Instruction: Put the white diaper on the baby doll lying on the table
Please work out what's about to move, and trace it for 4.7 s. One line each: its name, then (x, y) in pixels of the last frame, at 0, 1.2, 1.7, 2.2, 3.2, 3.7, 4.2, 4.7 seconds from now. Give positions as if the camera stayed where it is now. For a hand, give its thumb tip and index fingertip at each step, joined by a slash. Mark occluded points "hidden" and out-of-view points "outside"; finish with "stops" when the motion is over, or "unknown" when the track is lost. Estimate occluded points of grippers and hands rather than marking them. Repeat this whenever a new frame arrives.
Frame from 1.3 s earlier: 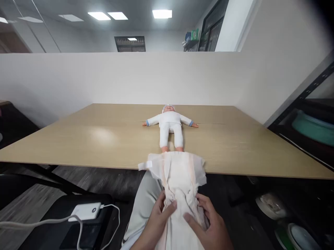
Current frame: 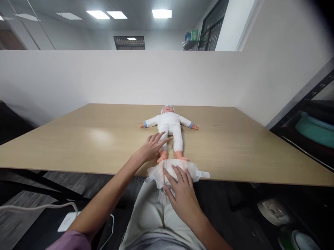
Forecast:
white disposable diaper: (170, 182) (168, 163) (167, 151) (165, 142) (167, 140) (167, 140) (167, 137) (168, 127)
baby doll in white outfit: (169, 127) (165, 115) (161, 114) (163, 114) (166, 122) stops
left hand: (158, 150)/(170, 138) (177, 117)/(178, 112) (175, 113)/(177, 107) (175, 116)/(176, 109) (150, 151)/(156, 143) (150, 146)/(159, 144) (159, 144)/(160, 142) (164, 116)/(162, 116)
right hand: (167, 185)/(163, 170) (162, 157)/(159, 145) unknown

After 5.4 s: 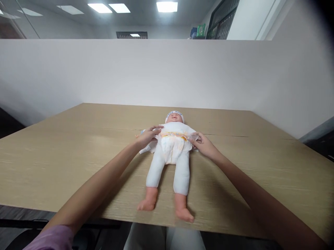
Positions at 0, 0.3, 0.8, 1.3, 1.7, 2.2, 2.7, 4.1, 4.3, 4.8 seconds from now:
left hand: (163, 128)/(163, 128) (161, 135)/(158, 131) (189, 142)/(188, 136) (185, 140)/(186, 136) (190, 146)/(185, 136) (189, 148)/(186, 135) (176, 136)/(178, 128) (164, 128)/(156, 136) (167, 127)/(162, 137) (164, 130)/(160, 135)
right hand: (189, 138)/(191, 137) (198, 150)/(199, 148) (195, 150)/(199, 149) (192, 148)/(197, 149) (192, 148)/(198, 153) (182, 134)/(189, 140) (186, 147)/(180, 136) (161, 136)/(164, 129) (162, 135)/(163, 125) (169, 133)/(166, 127)

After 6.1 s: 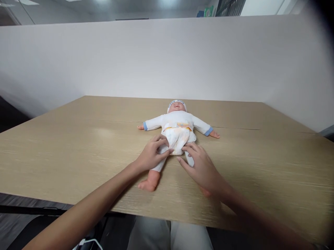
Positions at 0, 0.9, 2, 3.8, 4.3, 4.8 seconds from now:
white disposable diaper: (177, 139) (176, 140) (177, 141) outside outside outside
baby doll in white outfit: (177, 132) (177, 132) (177, 132) (219, 222) outside outside
left hand: (173, 150)/(169, 150) (172, 147)/(166, 144) (172, 142)/(170, 146) (163, 215)/(154, 191) unknown
right hand: (181, 158)/(180, 152) (186, 149)/(190, 149) (183, 149)/(184, 151) (222, 163)/(211, 148) outside outside

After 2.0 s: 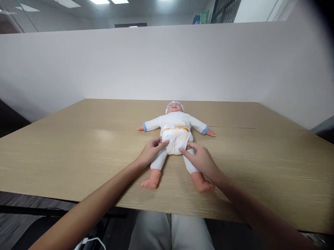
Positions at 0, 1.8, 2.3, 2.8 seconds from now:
white disposable diaper: (175, 140) (239, 248) outside outside
baby doll in white outfit: (175, 132) (213, 209) outside outside
left hand: (170, 141)/(169, 145) (163, 206)/(155, 185) unknown
right hand: (181, 148)/(182, 149) (216, 159)/(206, 145) outside outside

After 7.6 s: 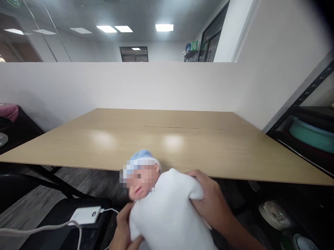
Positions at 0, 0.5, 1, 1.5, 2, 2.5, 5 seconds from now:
white disposable diaper: hidden hidden hidden (174, 185) hidden hidden (168, 192)
baby doll in white outfit: (172, 219) (184, 185) (179, 168) (173, 145) (171, 129) stops
left hand: (141, 228)/(137, 199) (155, 175)/(159, 160) (154, 161)/(151, 155) (157, 139)/(152, 137) (157, 128)/(153, 124) (155, 128)/(153, 124) unknown
right hand: (192, 191)/(185, 180) (208, 171)/(206, 166) (204, 164)/(203, 159) (191, 140)/(192, 139) (185, 127)/(186, 127) (186, 128)/(187, 125) (170, 185)/(166, 168)

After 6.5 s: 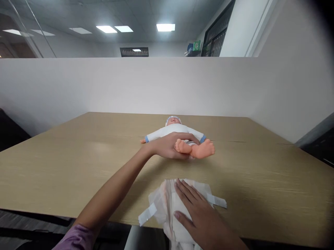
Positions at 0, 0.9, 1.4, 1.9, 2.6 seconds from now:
white disposable diaper: (178, 219) hidden hidden (177, 168) (177, 168)
baby doll in white outfit: (176, 140) (170, 136) (172, 138) (179, 144) (175, 142)
left hand: (191, 159)/(200, 148) (188, 142)/(193, 134) (189, 148)/(194, 136) (172, 166)/(177, 156) (151, 177)/(168, 170)

